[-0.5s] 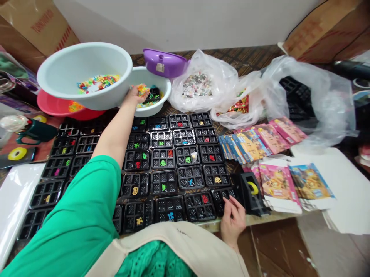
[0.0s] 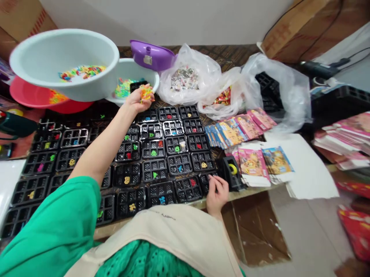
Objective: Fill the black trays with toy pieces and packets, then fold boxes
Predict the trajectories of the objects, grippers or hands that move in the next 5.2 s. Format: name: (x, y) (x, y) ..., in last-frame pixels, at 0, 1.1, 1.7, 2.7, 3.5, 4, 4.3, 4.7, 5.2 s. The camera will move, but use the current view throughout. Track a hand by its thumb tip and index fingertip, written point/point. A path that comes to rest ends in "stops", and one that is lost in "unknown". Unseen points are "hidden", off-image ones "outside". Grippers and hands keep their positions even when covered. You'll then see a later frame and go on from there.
handful of colorful plastic toy pieces: (147, 95) (178, 187) (175, 189) (161, 191) (173, 186) (165, 178) (164, 175) (165, 163) (157, 158)
left hand: (148, 85)/(148, 89) (183, 179)/(181, 181) (182, 178)/(181, 183) (170, 181)/(168, 185) (181, 179)/(180, 184) (171, 168)/(171, 173) (167, 163)/(168, 167) (166, 151)/(169, 157) (157, 146)/(161, 151)
right hand: (212, 180)/(210, 174) (185, 183)/(180, 182) (209, 175)/(206, 173) (177, 182)/(177, 181) (190, 155)/(191, 153) (170, 158)/(170, 158) (166, 170)/(165, 165) (170, 151)/(171, 151) (180, 136)/(177, 137)

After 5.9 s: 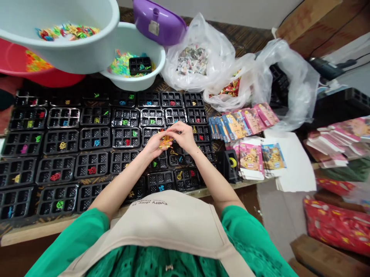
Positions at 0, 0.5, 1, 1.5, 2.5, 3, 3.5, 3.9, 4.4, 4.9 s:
handful of colorful plastic toy pieces: (165, 142) (159, 130) (162, 125) (164, 130) (150, 142) (143, 145) (146, 142) (138, 138) (127, 138) (113, 140)
left hand: (170, 132)/(169, 134) (160, 125)/(162, 122) (170, 123)/(167, 119) (167, 123)/(166, 120) (157, 136)/(155, 132) (149, 137)/(148, 134) (151, 137)/(150, 137) (141, 131)/(140, 132) (130, 132)/(131, 127) (113, 128)/(114, 131)
right hand: (167, 129)/(165, 129) (163, 120)/(163, 116) (168, 125)/(170, 122) (178, 122)/(178, 120) (196, 94)/(195, 91) (178, 90)/(176, 87) (139, 128)/(135, 126) (142, 96)/(140, 97) (132, 122)/(129, 123) (133, 133)/(137, 133)

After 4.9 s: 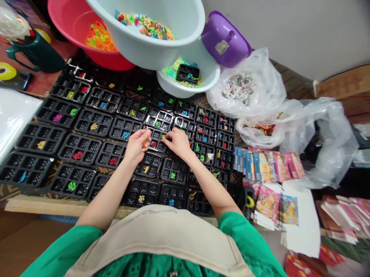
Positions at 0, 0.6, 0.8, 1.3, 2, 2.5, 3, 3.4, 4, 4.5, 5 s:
handful of colorful plastic toy pieces: (146, 142) (146, 142) (141, 140) (144, 140) (153, 150) (152, 152) (161, 157) (145, 158) (150, 189) (125, 189) (117, 188)
left hand: (152, 131)/(149, 134) (151, 132)/(150, 133) (146, 129)/(146, 128) (157, 137)/(154, 136) (160, 145)/(163, 135) (163, 141)/(165, 138) (172, 148)/(177, 144) (147, 145)/(154, 147) (152, 171)/(157, 179) (134, 173)/(139, 177) (124, 178)/(128, 171)
right hand: (162, 139)/(165, 139) (166, 138)/(166, 137) (165, 136)/(164, 137) (152, 132)/(150, 131) (160, 137)/(158, 134) (176, 134)/(175, 136) (169, 149)/(168, 151) (167, 162)/(167, 161) (154, 183)/(151, 183) (163, 188)/(164, 189) (157, 181)/(159, 182)

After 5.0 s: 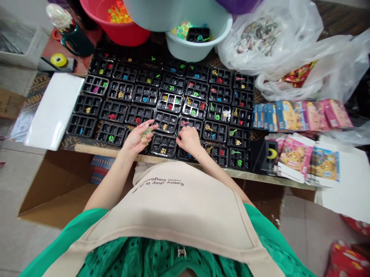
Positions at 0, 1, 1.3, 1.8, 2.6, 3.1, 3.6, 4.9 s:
handful of colorful plastic toy pieces: (146, 134) (147, 131) (142, 124) (150, 115) (145, 101) (141, 98) (136, 96) (132, 92)
left hand: (151, 126)/(153, 121) (151, 123)/(155, 116) (144, 115)/(149, 110) (152, 103)/(156, 100) (147, 89)/(152, 90) (143, 85)/(148, 87) (135, 88)/(140, 84) (129, 86)/(135, 80)
right hand: (178, 136)/(179, 139) (154, 122)/(153, 125) (161, 111)/(160, 113) (152, 107)/(150, 108) (166, 77)/(166, 76) (148, 67)/(151, 73) (172, 57)/(170, 58) (133, 91)/(132, 96)

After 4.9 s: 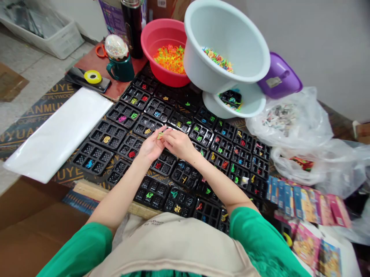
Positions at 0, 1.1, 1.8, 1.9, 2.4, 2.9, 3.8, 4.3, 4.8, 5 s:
small bunch of colorful plastic toy pieces: hidden hidden hidden hidden hidden (235, 97) (154, 169) (103, 191) (95, 185) (93, 188)
left hand: (159, 130)/(167, 125) (147, 121)/(152, 120) (141, 119)/(146, 115) (141, 120)/(145, 116) (144, 122)/(148, 119) (152, 124)/(155, 123) (152, 156)/(156, 156) (106, 175)/(109, 171) (91, 178)/(91, 178) (93, 183)/(92, 176)
right hand: (164, 140)/(160, 142) (166, 126)/(167, 127) (154, 150)/(153, 150) (156, 150)/(156, 147) (223, 106)/(222, 105) (230, 98)/(234, 98) (160, 163)/(147, 164) (146, 178)/(137, 181) (120, 166)/(106, 169) (112, 168)/(102, 165)

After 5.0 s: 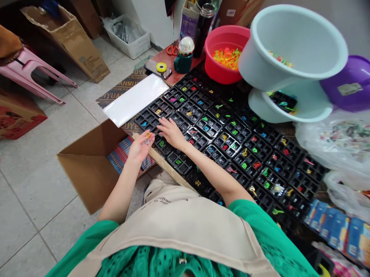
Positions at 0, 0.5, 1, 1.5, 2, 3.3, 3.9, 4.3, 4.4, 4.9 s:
small bunch of colorful plastic toy pieces: (148, 139) (167, 128) (175, 116) (181, 106) (184, 108) (183, 108) (184, 105) hidden hidden hidden
left hand: (149, 136)/(149, 131) (169, 119)/(168, 119) (179, 120)/(182, 111) (183, 100)/(184, 97) (188, 101)/(188, 98) (183, 99)/(186, 98) (176, 95)/(186, 96) (174, 91)/(184, 92) stops
right hand: (161, 132)/(156, 127) (179, 116)/(176, 118) (176, 115)/(175, 114) (193, 102)/(192, 103) (201, 94)/(199, 95) (204, 93)/(201, 90) (188, 100)/(187, 98) (186, 98)/(184, 101) (193, 84)/(191, 88) (201, 81)/(198, 79)

